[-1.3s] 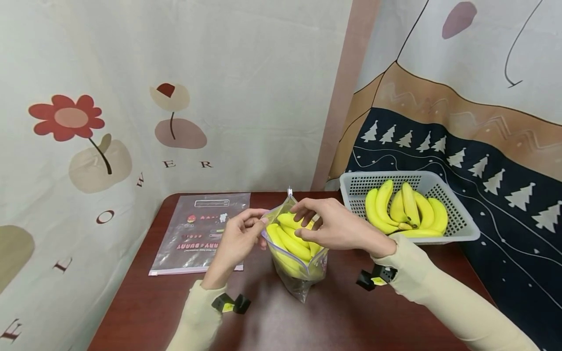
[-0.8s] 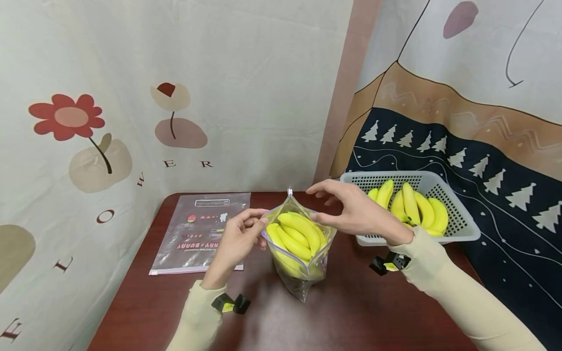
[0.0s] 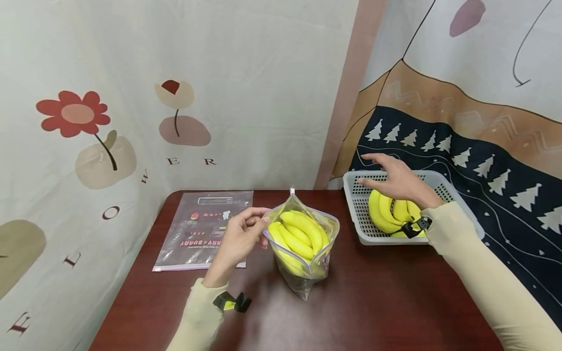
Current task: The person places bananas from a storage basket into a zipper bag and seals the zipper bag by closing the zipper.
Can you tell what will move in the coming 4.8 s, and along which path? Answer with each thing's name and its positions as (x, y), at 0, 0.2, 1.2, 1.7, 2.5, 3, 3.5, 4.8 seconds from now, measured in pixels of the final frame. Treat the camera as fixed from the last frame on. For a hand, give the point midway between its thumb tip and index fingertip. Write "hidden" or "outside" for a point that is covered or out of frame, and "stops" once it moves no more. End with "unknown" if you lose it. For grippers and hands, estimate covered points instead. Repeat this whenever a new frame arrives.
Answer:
yellow banana: (414, 209) (414, 209) (414, 209) (412, 204) (410, 204) (409, 202) (406, 191) (364, 173)
right hand: (355, 169) (367, 166) (407, 188) (407, 201) (408, 202) (408, 194) (407, 181) (367, 161)

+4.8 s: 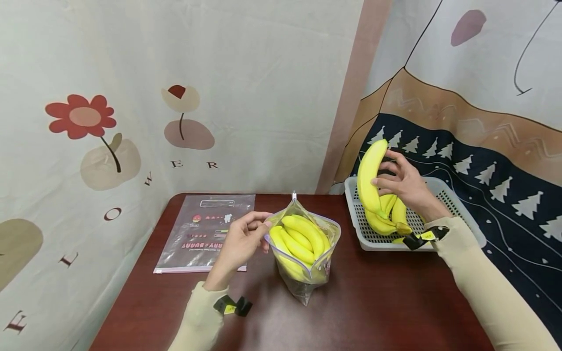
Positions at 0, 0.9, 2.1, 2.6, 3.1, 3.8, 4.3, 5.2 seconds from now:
yellow banana: (368, 178) (318, 198) (296, 248) stops
left hand: (265, 221) (267, 219) (268, 217) (274, 218) (280, 242) (265, 282) (246, 248) (238, 227)
right hand: (369, 166) (316, 186) (308, 221) (307, 214) (303, 205) (315, 206) (331, 214) (333, 224)

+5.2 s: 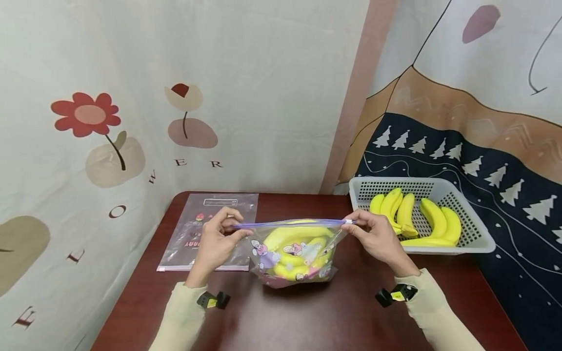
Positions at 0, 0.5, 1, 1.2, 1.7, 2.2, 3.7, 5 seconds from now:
left hand: (240, 227) (258, 222) (322, 227) (337, 225) (338, 229) (334, 228) (321, 228) (287, 225)

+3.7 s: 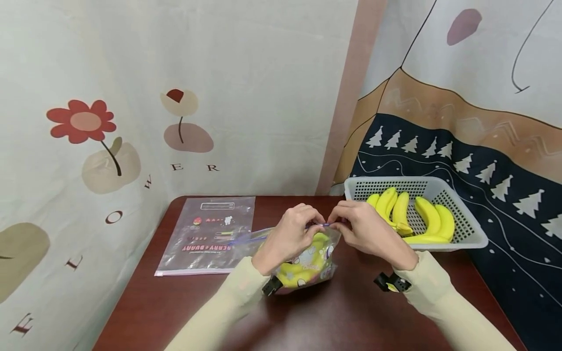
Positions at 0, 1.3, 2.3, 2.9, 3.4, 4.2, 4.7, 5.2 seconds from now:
cartoon-print bag with purple zipper: (296, 256) (297, 254) (298, 252) (299, 240) (300, 230) (305, 225) stops
left hand: (317, 227) (283, 225) (244, 221) (268, 249) (276, 234) (287, 222) stops
right hand: (323, 227) (335, 224) (342, 223) (339, 208) (330, 201) (303, 228) stops

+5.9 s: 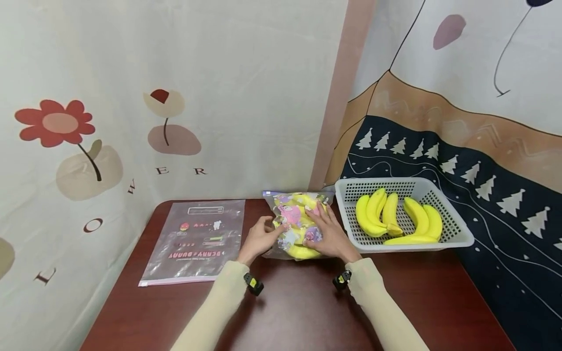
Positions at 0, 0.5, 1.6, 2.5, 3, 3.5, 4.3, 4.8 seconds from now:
clear zipper bag with pink lettering: (195, 241) (195, 241) (203, 240) (204, 249) (200, 264) (199, 267) (190, 279) (189, 283)
left hand: (270, 222) (218, 223) (188, 236) (190, 251) (190, 262) (184, 256) (177, 272) (176, 279)
right hand: (298, 227) (294, 226) (201, 275) (218, 281) (229, 283) (212, 280) (214, 283) (218, 280)

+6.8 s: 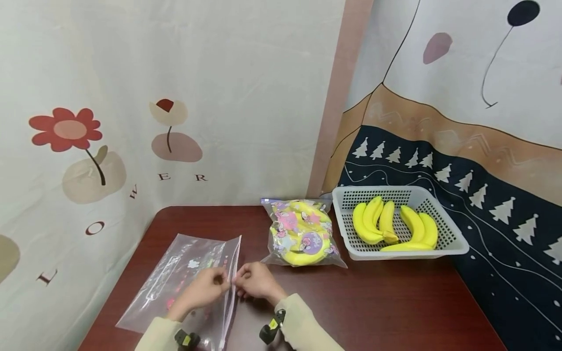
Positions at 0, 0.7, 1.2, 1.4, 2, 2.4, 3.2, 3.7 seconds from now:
clear zipper bag with pink lettering: (186, 287) (200, 275) (223, 267) (229, 256) (243, 243) (243, 253) (254, 265) (258, 260)
left hand: (219, 288) (223, 263) (207, 253) (200, 245) (211, 244) (186, 249) (211, 239) (223, 234)
right hand: (225, 284) (227, 272) (247, 255) (255, 249) (256, 242) (286, 239) (284, 233) (278, 228)

